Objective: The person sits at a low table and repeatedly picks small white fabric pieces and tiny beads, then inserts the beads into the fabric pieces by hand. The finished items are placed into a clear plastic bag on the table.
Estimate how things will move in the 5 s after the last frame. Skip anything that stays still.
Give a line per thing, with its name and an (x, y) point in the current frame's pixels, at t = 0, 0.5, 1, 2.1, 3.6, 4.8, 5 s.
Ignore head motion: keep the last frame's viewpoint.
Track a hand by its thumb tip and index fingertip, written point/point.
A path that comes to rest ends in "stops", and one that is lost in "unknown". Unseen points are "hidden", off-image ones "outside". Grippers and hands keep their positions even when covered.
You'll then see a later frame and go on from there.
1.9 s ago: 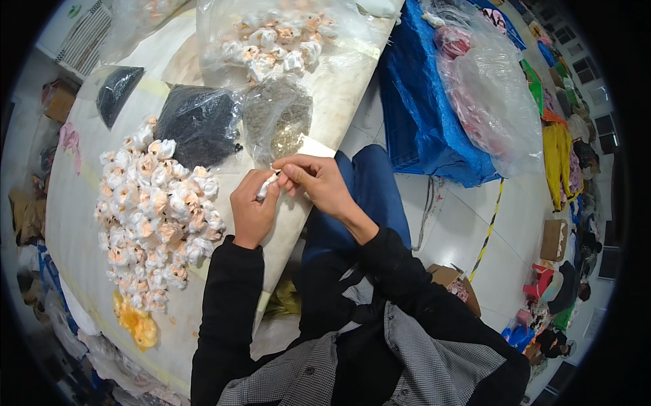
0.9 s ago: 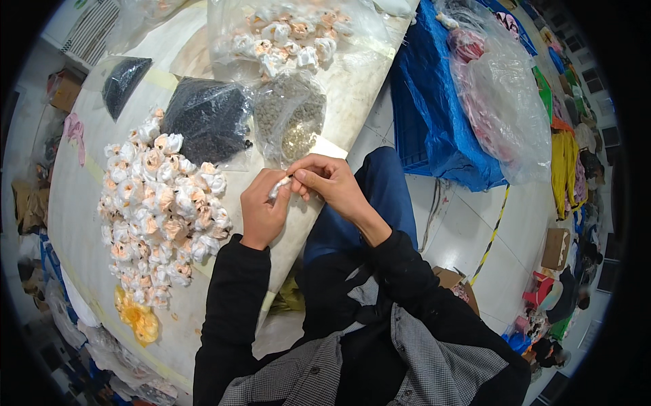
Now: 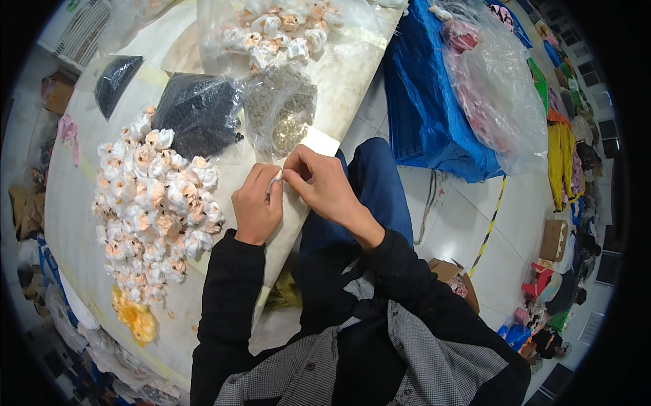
white and peach fabric piece: (276, 180) (279, 183) (279, 176) (266, 181) (265, 194) (251, 191) (252, 189)
left hand: (277, 181)/(280, 171) (281, 185)/(284, 175) (284, 176)/(282, 158) (276, 179)/(266, 168) (279, 185)/(274, 193) (255, 178)/(259, 188) (259, 178)/(262, 188)
right hand: (286, 173)/(292, 170) (286, 179)/(292, 173) (305, 151)/(300, 156) (289, 175)/(289, 173) (282, 180)/(283, 182) (275, 128)/(281, 123) (276, 126)/(280, 119)

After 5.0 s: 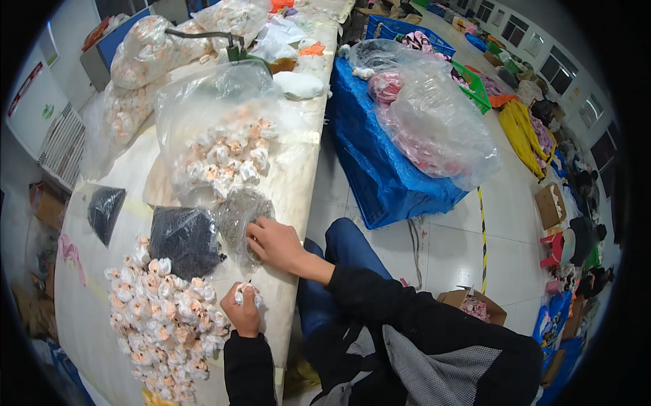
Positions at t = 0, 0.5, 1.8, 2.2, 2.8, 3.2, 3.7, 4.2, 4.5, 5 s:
white and peach fabric piece: (245, 294) (250, 294) (253, 290) (253, 291) (255, 291) (263, 292) (266, 293) (267, 297) (254, 305) hidden
left hand: (248, 285)/(253, 292) (256, 287)/(259, 294) (261, 285)/(261, 290) (261, 285)/(263, 291) (264, 285)/(264, 289) (271, 286)/(268, 288) (275, 289)/(269, 289) (274, 292)/(270, 290) (261, 298)/(258, 297) (172, 305)/(154, 286)
right hand: (250, 241)/(252, 234) (261, 277)/(262, 280) (264, 278)/(263, 275) (263, 280)/(260, 279) (265, 278)/(263, 276) (271, 283)/(275, 281) (274, 285)/(277, 281) (276, 289)/(275, 283) (269, 296)/(263, 291) (259, 289)/(260, 284)

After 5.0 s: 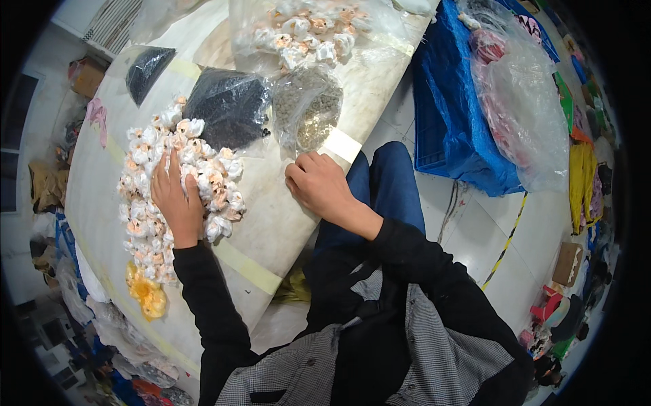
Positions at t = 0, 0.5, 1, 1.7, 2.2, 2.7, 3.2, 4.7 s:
white and peach fabric piece: hidden hidden hidden (269, 43) (269, 48) (340, 44) (309, 156) (297, 164)
left hand: (188, 175)/(174, 150) (192, 174)/(180, 151) (308, 168)/(304, 166) (314, 185)/(315, 182) (315, 190)/(317, 188) (311, 177)/(315, 177) (316, 172)/(310, 162) (304, 173)/(308, 178)
right hand: (291, 181)/(295, 176) (347, 155)/(359, 155) (331, 132)/(328, 124) (289, 36)/(281, 30) (274, 63)/(268, 49) (329, 55)/(329, 43) (324, 145)/(319, 143) (309, 172)/(313, 163)

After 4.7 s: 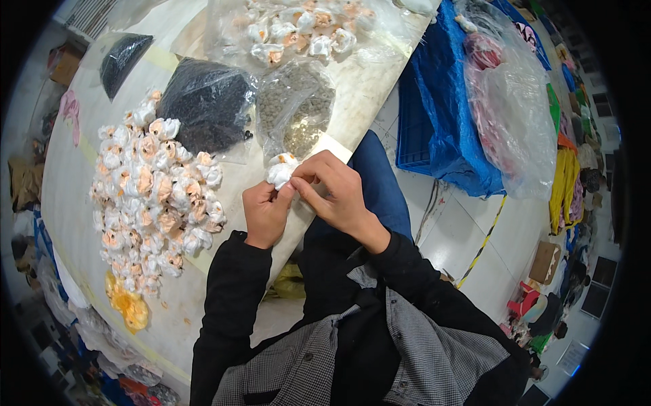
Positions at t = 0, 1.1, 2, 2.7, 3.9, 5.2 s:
white and peach fabric piece: (282, 172) (286, 194) (275, 188) (274, 187) (268, 195) (276, 197)
left hand: (289, 181)/(293, 185) (300, 193)/(293, 187) (286, 179)/(281, 182) (288, 179)/(284, 184) (275, 185)/(274, 196) (288, 191)/(281, 196)
right hand: (296, 181)/(300, 173) (301, 185)/(302, 184) (287, 139)/(294, 135) (289, 169)/(294, 165) (292, 172)/(291, 175) (293, 190)/(297, 182)

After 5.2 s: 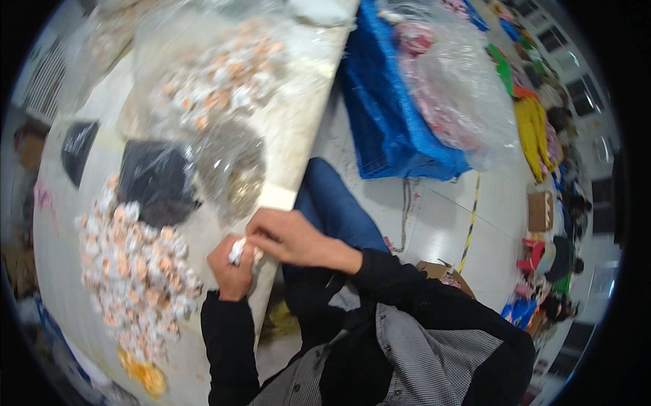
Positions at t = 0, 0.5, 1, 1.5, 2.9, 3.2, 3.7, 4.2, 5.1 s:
white and peach fabric piece: (240, 251) (232, 246) (236, 244) (238, 239) (268, 244) (262, 243) (268, 219) (255, 216) (251, 223)
left hand: (249, 243)/(245, 247) (242, 234)/(237, 244) (243, 233)/(236, 242) (245, 232)/(238, 240) (281, 241)/(271, 240) (273, 239)/(267, 238) (240, 222)/(247, 198) (263, 225)/(248, 202) (255, 218)/(250, 211)
right hand: (251, 242)/(253, 234) (248, 240)/(254, 232) (252, 235)/(259, 230) (253, 237)/(262, 230) (273, 238)/(279, 233) (270, 237)/(275, 235) (286, 215)/(290, 210) (279, 216)/(287, 214) (272, 221)/(278, 216)

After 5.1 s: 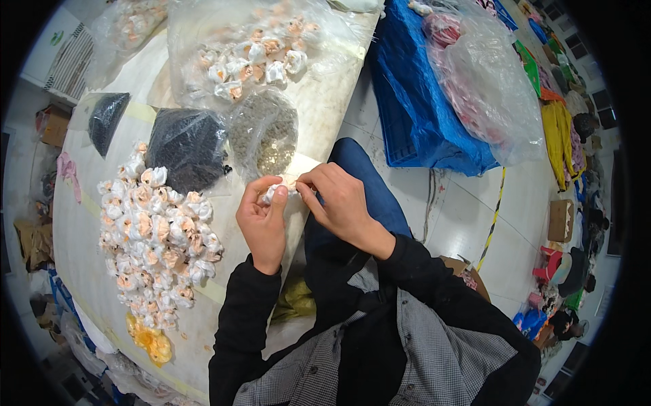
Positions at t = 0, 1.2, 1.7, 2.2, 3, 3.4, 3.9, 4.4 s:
white and peach fabric piece: (277, 191) (281, 190) (285, 209) (281, 207) (268, 202) stops
left hand: (281, 186)/(276, 180) (290, 194)/(276, 176) (295, 203)/(291, 195) (290, 201)/(284, 200) (275, 195)/(271, 197) stops
right hand: (298, 189)/(305, 185) (299, 192)/(300, 184) (299, 196)/(302, 192) (291, 191)/(294, 188) (272, 159)/(275, 153) (278, 171)/(279, 168) (274, 169)/(274, 169) (278, 179)/(277, 181)

